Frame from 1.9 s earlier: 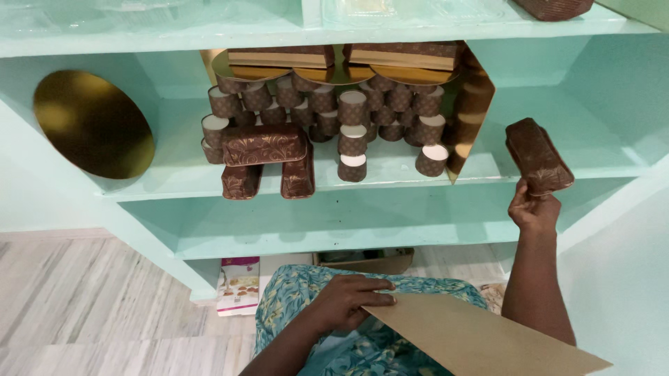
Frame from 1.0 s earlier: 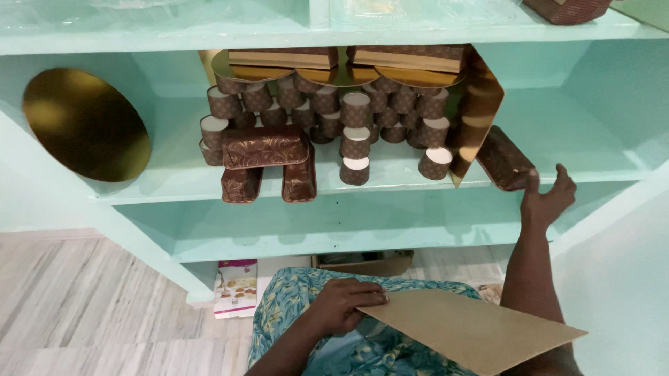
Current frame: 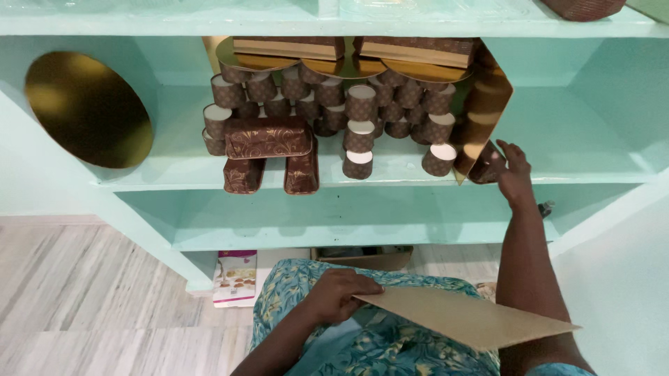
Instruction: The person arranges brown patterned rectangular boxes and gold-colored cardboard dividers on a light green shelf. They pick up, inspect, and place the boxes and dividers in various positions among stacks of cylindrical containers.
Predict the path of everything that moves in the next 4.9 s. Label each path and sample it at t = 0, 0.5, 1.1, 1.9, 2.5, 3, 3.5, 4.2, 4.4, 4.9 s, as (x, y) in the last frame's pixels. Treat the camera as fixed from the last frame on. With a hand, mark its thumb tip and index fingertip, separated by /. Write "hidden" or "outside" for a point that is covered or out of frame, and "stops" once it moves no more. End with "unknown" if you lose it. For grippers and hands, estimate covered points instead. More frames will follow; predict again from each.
square gold cardboard divider: (466, 316) (422, 239) (329, 193) (152, 121) (177, 108) (186, 101) (189, 97) (194, 98) (194, 97) (193, 103)
left hand: (362, 300)/(379, 291) (346, 269)/(347, 256) (308, 260)/(307, 251) (170, 175)/(162, 182) (181, 134)/(171, 134) (193, 128)/(181, 121) (198, 126)/(185, 115) (203, 126)/(184, 110) (204, 126)/(181, 108) (213, 185)/(163, 178)
right hand: (495, 152)/(498, 139) (521, 231)/(512, 224) (450, 223)/(440, 213) (464, 213)/(454, 216) (459, 210)/(450, 214) (457, 209)/(448, 214) (455, 211)/(446, 214) (454, 212)/(445, 216) stops

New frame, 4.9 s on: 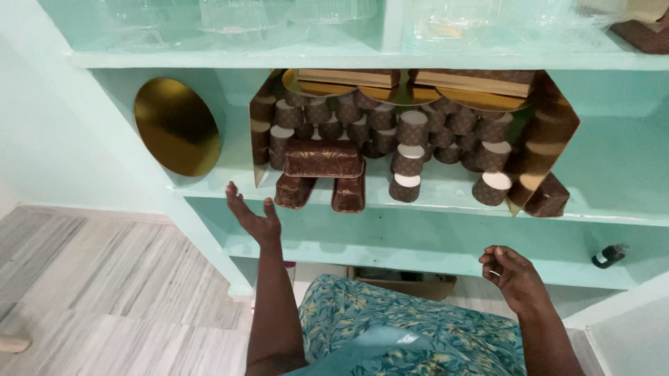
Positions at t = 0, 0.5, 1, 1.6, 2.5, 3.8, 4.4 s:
left hand: (269, 196)/(228, 186) (304, 199)/(279, 177) (308, 198)/(286, 179) (272, 158)/(237, 147) (254, 165)/(247, 160) (257, 169)/(248, 161) (263, 170)/(250, 159)

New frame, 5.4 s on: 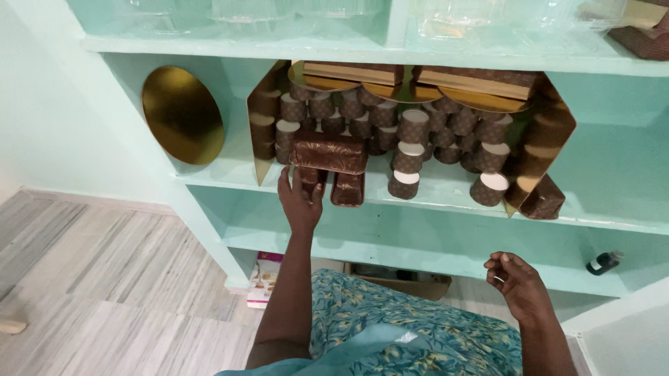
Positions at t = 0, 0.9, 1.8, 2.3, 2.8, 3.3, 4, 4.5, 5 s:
large brown patterned loaf mold: (328, 153) (325, 142) (502, 276) (469, 288) (473, 283) (654, 225) (579, 186) stops
brown patterned loaf mold: (309, 180) (309, 180) (309, 180) (309, 180) (309, 180) (309, 180) (309, 180) (309, 165) (252, 202)
left hand: (319, 184)/(297, 167) (308, 163)/(320, 124) (458, 337)/(448, 276) (456, 313)/(454, 283) (465, 312)/(462, 289) (386, 231)/(379, 218) (322, 203)/(297, 182) (323, 188)/(290, 163) (257, 232)/(229, 221)
right hand: (505, 256)/(495, 258) (512, 258)/(500, 261) (507, 306)/(490, 262) (484, 283)/(466, 275) (471, 331)/(507, 279) (613, 261)/outside (611, 206)/(655, 197) (515, 229)/(524, 218) (423, 241)/(423, 225)

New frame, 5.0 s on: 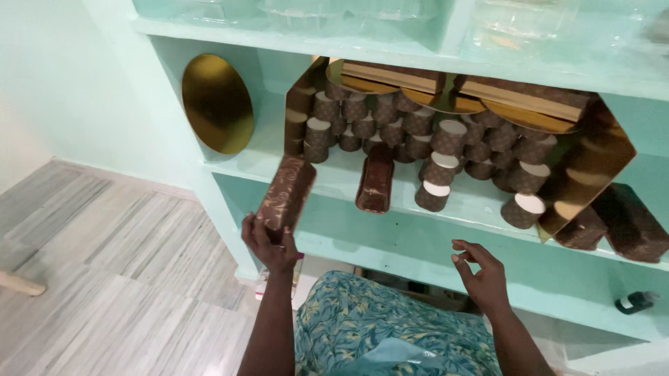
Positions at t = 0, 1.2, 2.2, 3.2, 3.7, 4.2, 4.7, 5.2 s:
brown patterned loaf mold: (286, 196) (265, 157) (271, 155) (282, 166) stops
brown patterned loaf mold: (376, 181) (376, 181) (376, 181) (380, 174) (241, 134) (273, 128) (273, 133) (272, 135)
left hand: (284, 226)/(259, 212) (252, 165)/(230, 164) (239, 161)/(248, 167) (379, 192)/(375, 161) (247, 161)/(219, 134) (275, 146)/(256, 112) (272, 151)/(258, 114) (285, 148)/(259, 112)
right hand: (453, 257)/(454, 240) (417, 281)/(413, 268) (420, 289)/(415, 275) (457, 325)/(457, 325) stops

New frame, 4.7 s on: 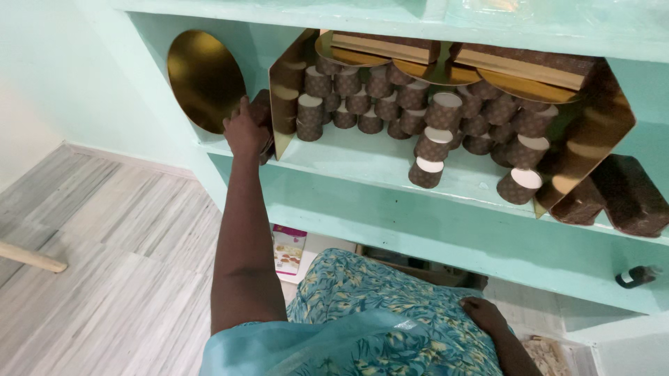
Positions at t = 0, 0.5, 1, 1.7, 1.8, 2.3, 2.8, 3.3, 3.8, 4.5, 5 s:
brown patterned loaf mold: (579, 204) (579, 204) (579, 204) (579, 204) (579, 204) (579, 204) (579, 204) (579, 204) (586, 200) (511, 306) (456, 314)
brown patterned loaf mold: (259, 112) (258, 115) (234, 144) (260, 130) (260, 130) (260, 130) (258, 133) (255, 134) (266, 136) stops
left hand: (260, 131)/(244, 93) (273, 128)/(243, 90) (253, 126)/(226, 107) (230, 142)/(226, 141) (230, 151)/(229, 151) (265, 190)/(246, 180) (274, 166)/(266, 142) (265, 164)/(253, 144) (274, 192)/(265, 176) (456, 336)/(445, 270) (404, 296)/(416, 253)
right hand: (452, 297)/(454, 298) (454, 298)/(455, 299) (455, 299)/(456, 298) (453, 298)/(454, 297) (452, 297)/(455, 297) (460, 301)/(460, 300) (463, 302)/(464, 302) (507, 285)/(510, 280) (575, 202)/(615, 186) (572, 312)/(545, 293) (626, 218)/outside

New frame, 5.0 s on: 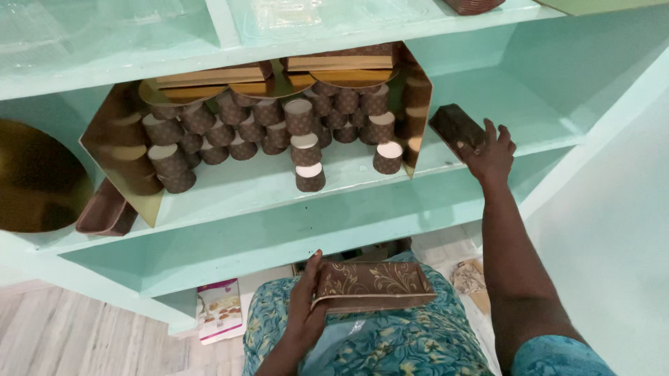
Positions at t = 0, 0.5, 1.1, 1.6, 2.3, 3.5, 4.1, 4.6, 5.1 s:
brown patterned loaf mold: (374, 286) (370, 269) (372, 266) (378, 264) (496, 210) (434, 148) stops
large brown patterned loaf mold: (459, 131) (460, 120) (492, 127) (495, 129) (495, 129) (496, 126) (412, 236) (371, 241) (486, 169)
left hand: (325, 295)/(319, 252) (329, 262)/(324, 242) (327, 266)/(340, 260) (334, 261)/(342, 257) (341, 262)/(352, 252) (361, 275)/(362, 260) (391, 277)/(383, 244) (375, 266)/(378, 272) (371, 276)/(378, 259)
right hand: (458, 148)/(484, 121) (490, 132)/(477, 133) (522, 151)/(507, 152) (443, 257)/(432, 209) (522, 248)/(525, 217) (499, 148)/(508, 134) (434, 248)/(422, 243) (396, 283)/(399, 235) (493, 200)/(527, 175)

